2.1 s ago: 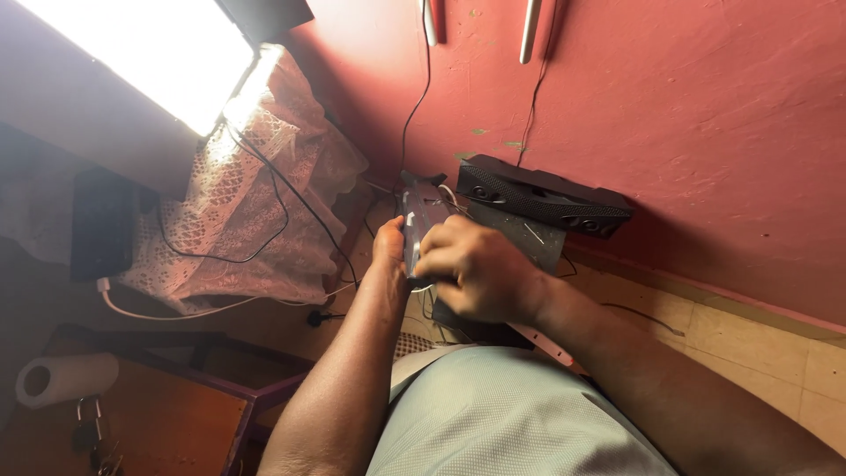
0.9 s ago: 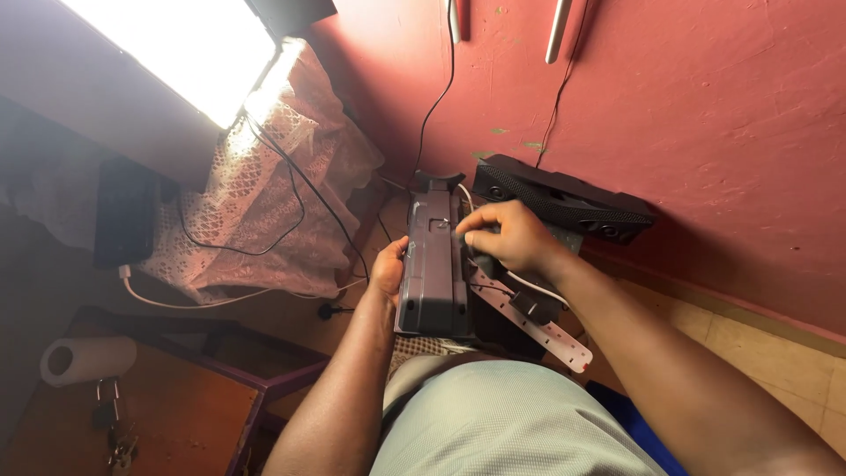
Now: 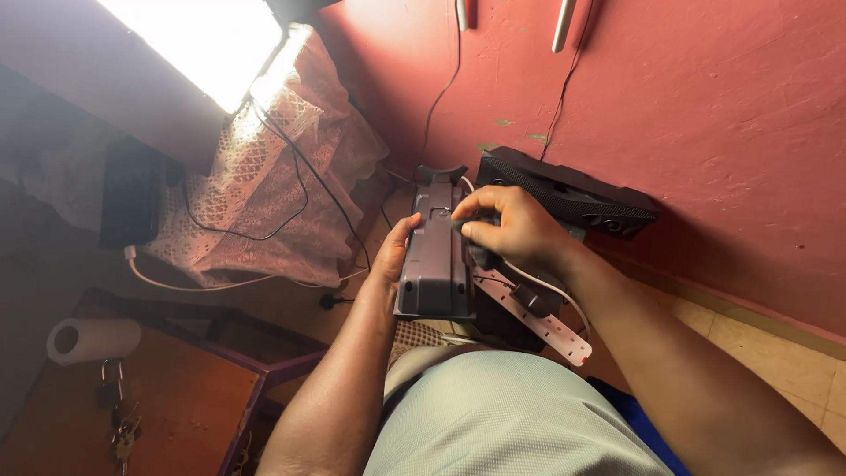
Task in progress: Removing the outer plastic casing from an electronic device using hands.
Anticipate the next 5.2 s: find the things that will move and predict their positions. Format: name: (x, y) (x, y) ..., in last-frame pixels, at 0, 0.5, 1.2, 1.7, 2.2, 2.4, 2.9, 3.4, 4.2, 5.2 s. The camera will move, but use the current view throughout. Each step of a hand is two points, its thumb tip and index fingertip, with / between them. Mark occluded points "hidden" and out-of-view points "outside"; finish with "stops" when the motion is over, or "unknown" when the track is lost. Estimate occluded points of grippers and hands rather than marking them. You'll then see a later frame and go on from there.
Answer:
small dark cloth: (472, 243) (474, 277) (468, 254) (472, 258) (482, 262) (480, 264) (478, 251) (469, 274) (459, 277) hidden
left hand: (417, 214)/(445, 225) (418, 224)/(442, 232) (411, 222)/(441, 232) (412, 215)/(440, 225) (418, 217)/(436, 227) (416, 217)/(436, 226) (420, 218)/(441, 230) (420, 219)/(443, 230) (419, 209)/(449, 222) (429, 202)/(451, 215)
right hand: (465, 234)/(456, 228) (468, 283)/(454, 283) (465, 249)/(461, 243) (468, 246)/(463, 240) (483, 261)/(471, 262) (482, 266)/(469, 267) (471, 234)/(462, 234) (467, 272)/(456, 276) (461, 294)/(446, 295) (493, 287)/(484, 289)

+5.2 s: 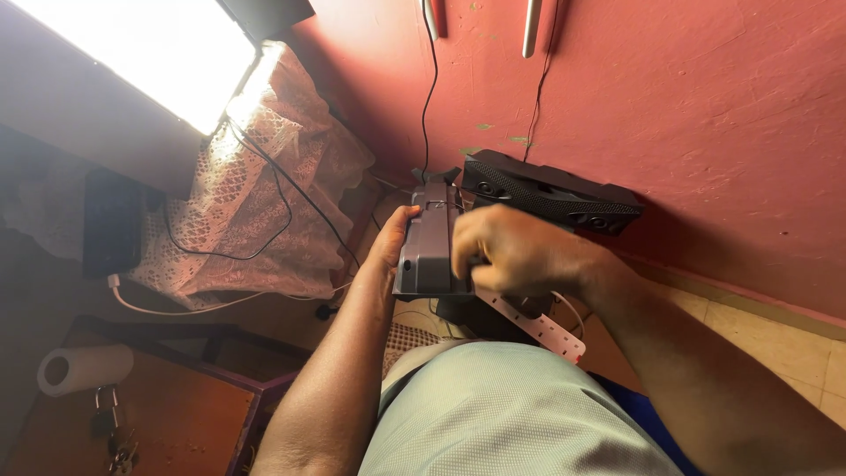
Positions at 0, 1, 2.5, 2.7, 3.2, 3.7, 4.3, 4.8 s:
gray plastic electronic device: (431, 237) (426, 230) (418, 230) (413, 232) (413, 231) (417, 233) (425, 215) (421, 236)
small dark cloth: hidden (471, 276) (466, 244) (460, 248) (463, 272) (467, 274) (460, 263) (455, 253)
left hand: (416, 205)/(438, 217) (412, 203)/(438, 211) (402, 204)/(425, 217) (398, 201)/(427, 212) (401, 201)/(430, 212) (404, 206)/(422, 215) (409, 200)/(423, 221) (414, 204)/(426, 217)
right hand: (480, 283)/(471, 285) (480, 298)/(473, 300) (464, 240)/(458, 234) (456, 256)/(451, 250) (467, 280)/(449, 281) (470, 280)/(455, 283) (416, 293)/(415, 290) (453, 255)/(440, 249)

